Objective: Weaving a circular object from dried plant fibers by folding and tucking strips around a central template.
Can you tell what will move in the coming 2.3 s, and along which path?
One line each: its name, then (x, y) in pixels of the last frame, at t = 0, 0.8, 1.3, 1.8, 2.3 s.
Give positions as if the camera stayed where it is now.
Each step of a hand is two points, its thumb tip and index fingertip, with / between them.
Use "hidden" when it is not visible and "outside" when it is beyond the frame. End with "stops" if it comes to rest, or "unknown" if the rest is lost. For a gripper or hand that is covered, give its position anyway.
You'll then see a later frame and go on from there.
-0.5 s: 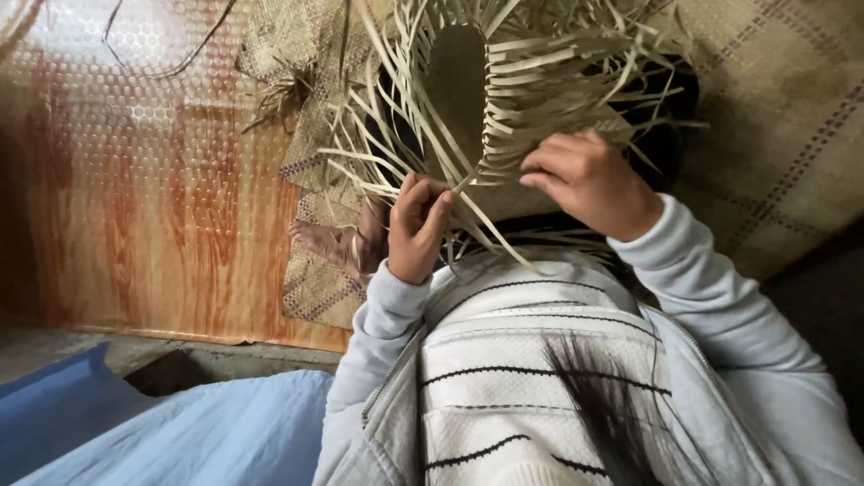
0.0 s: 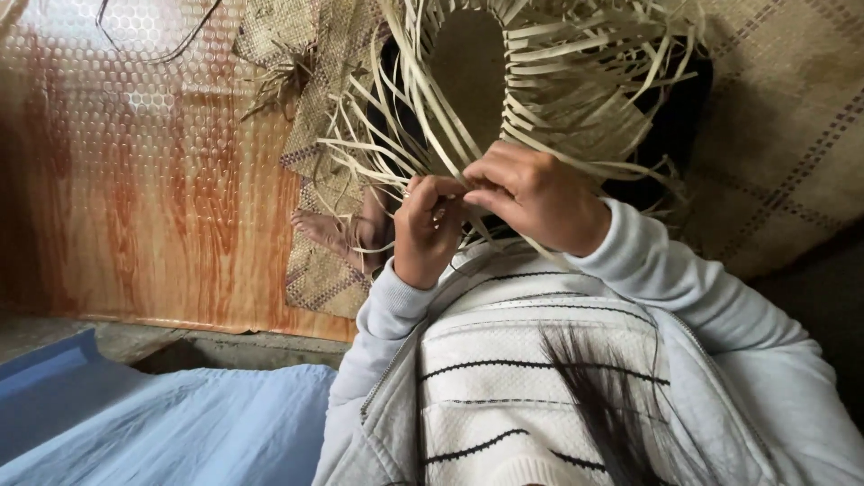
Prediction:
left hand: (465, 193)/(465, 188) (467, 214)/(468, 211) (469, 196)/(467, 203) (484, 202)/(469, 214) (477, 196)/(463, 210)
right hand: (472, 191)/(473, 185) (478, 268)/(478, 262) (490, 217)/(499, 210) (484, 194)/(481, 200) (471, 184)/(483, 175)

